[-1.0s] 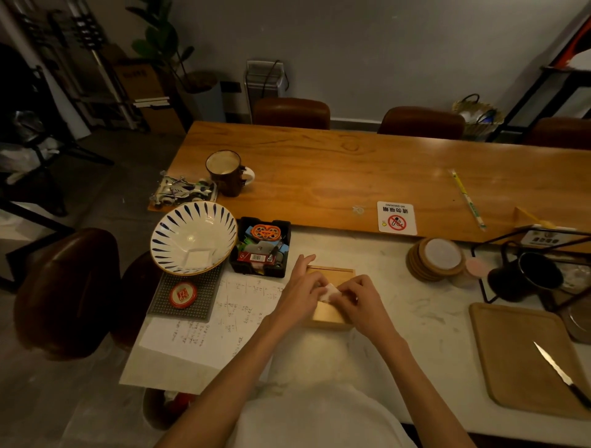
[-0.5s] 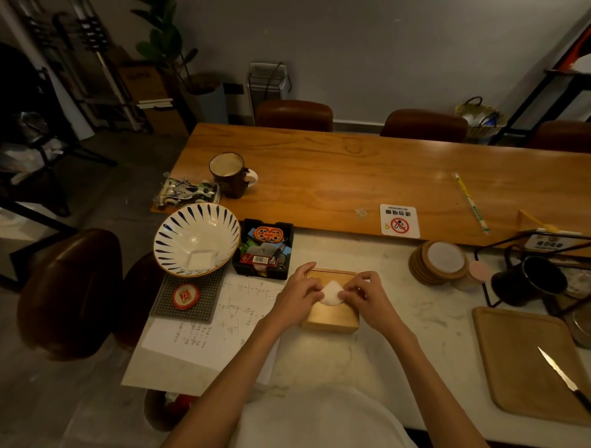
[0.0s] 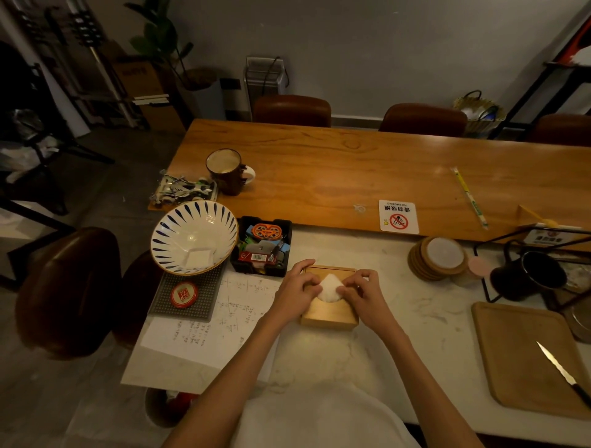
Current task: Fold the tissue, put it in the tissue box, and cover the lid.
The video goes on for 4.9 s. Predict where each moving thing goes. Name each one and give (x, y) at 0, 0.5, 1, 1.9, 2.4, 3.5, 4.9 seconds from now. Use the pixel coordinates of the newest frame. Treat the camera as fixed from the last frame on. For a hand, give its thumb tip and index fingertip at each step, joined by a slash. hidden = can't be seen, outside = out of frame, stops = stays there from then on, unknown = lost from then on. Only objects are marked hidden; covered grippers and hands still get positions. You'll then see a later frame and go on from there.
wooden tissue box: (329, 297) (329, 297) (329, 297) (329, 296) (331, 296) (364, 245) (358, 244)
white tissue: (330, 288) (330, 288) (330, 288) (330, 290) (331, 291) (364, 237) (358, 242)
left hand: (321, 288)/(321, 289) (323, 290)/(317, 288) (321, 288)/(318, 287) (310, 287)/(303, 277) (315, 294)/(304, 276) (344, 231)/(341, 236) (355, 262)/(338, 236)
right hand: (341, 290)/(342, 286) (341, 288)/(342, 287) (344, 286)/(342, 287) (363, 291)/(344, 283) (350, 298)/(359, 281) (393, 236)/(381, 234) (363, 269)/(376, 247)

